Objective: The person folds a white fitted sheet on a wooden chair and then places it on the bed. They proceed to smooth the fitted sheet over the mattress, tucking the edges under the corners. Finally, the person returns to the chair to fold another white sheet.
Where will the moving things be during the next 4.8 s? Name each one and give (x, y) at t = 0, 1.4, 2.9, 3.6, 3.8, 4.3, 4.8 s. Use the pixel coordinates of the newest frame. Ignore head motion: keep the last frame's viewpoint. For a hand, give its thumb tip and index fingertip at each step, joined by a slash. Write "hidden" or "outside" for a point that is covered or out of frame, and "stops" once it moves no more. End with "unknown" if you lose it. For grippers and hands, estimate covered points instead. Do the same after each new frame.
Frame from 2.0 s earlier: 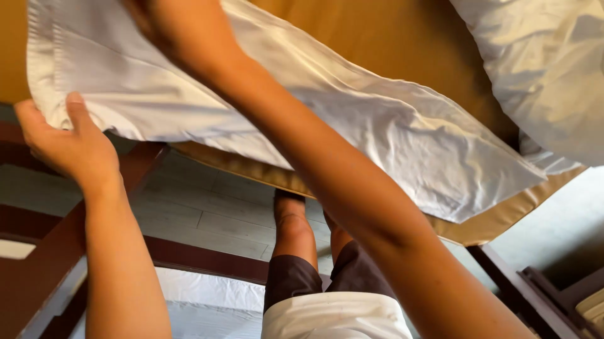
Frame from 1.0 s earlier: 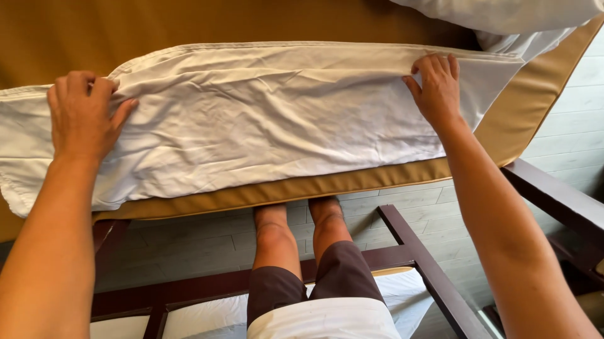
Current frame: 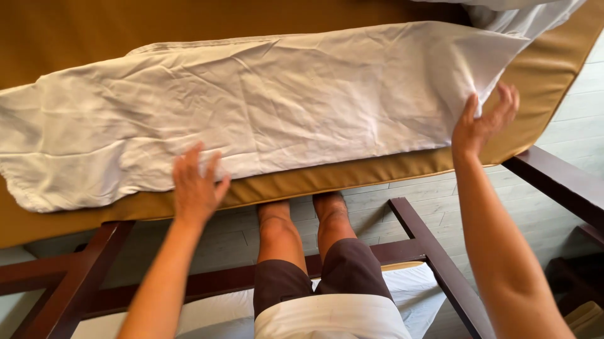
white folded sheet: (255, 108) (255, 113) (208, 121) (194, 118) (186, 118) (193, 119) (187, 120)
left hand: (223, 171)/(213, 148) (301, 178)/(303, 157) (27, 107)/outside outside outside (111, 141)/(77, 120) (2, 152)/outside
right hand: (471, 94)/(497, 86) (474, 153)/(471, 158) (248, 101)/(242, 68) (252, 103)/(247, 69) (244, 99)/(237, 65) (178, 120)/(160, 89) (182, 121)/(170, 91)

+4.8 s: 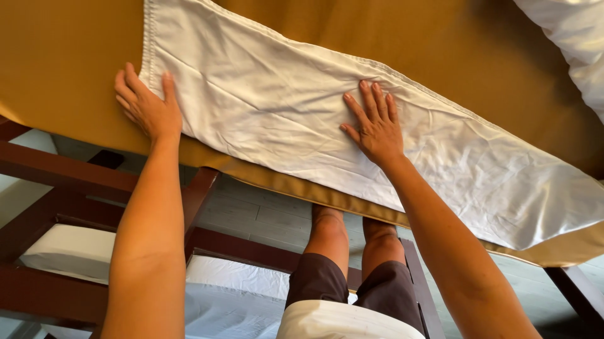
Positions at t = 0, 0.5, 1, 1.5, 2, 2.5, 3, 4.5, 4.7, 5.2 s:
white folded sheet: (335, 121) (333, 119) (334, 120) (364, 131) (407, 143) (412, 144) (431, 165) (352, 119) (356, 122) (344, 116)
left hand: (166, 74)/(127, 64) (149, 76)/(128, 84) (273, 91)/(284, 52) (283, 94)/(289, 62) (380, 206)/(399, 186) (428, 225)/(448, 205) (514, 251)/(507, 219) (407, 165)/(396, 142) (436, 171)/(449, 147) (381, 168)/(370, 148)
right hand: (342, 126)/(348, 95) (341, 125)/(349, 94) (345, 127)/(351, 96) (361, 135)/(374, 104) (497, 228)/(521, 229) (526, 241)/(516, 236) (514, 275)/(531, 264) (435, 230)/(463, 209) (435, 230)/(461, 208) (433, 223)/(462, 206)

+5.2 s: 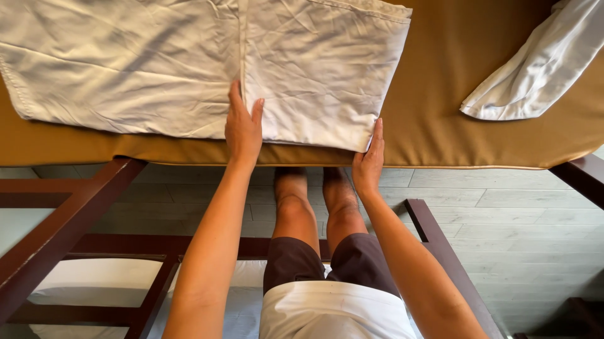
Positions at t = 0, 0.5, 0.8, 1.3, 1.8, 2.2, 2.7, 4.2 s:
white folded sheet: (226, 64) (220, 63) (219, 60) (217, 61) (220, 63) (213, 66) (214, 72) (272, 78)
left hand: (261, 98)/(237, 80) (246, 106)/(233, 96) (243, 104)/(233, 94) (281, 110)/(280, 70) (254, 106)/(232, 72) (349, 169)/(358, 134) (355, 151)/(361, 124) (310, 127)/(291, 108)
right hand: (365, 150)/(382, 117) (369, 155)/(379, 118) (368, 153)/(377, 119) (367, 155)/(378, 120) (365, 151)/(378, 124) (367, 145)/(375, 129) (375, 91)/(378, 96) (409, 167)/(433, 139)

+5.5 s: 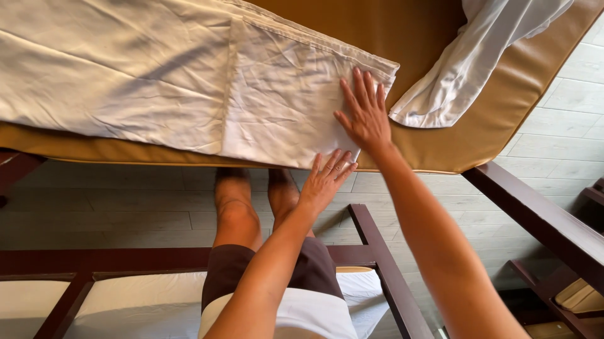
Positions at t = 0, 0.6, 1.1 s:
left hand: (330, 180)/(357, 164) (327, 177)/(359, 160) (359, 174)/(357, 165)
right hand: (343, 106)/(352, 76) (383, 83)/(406, 69) (382, 94)/(378, 93)

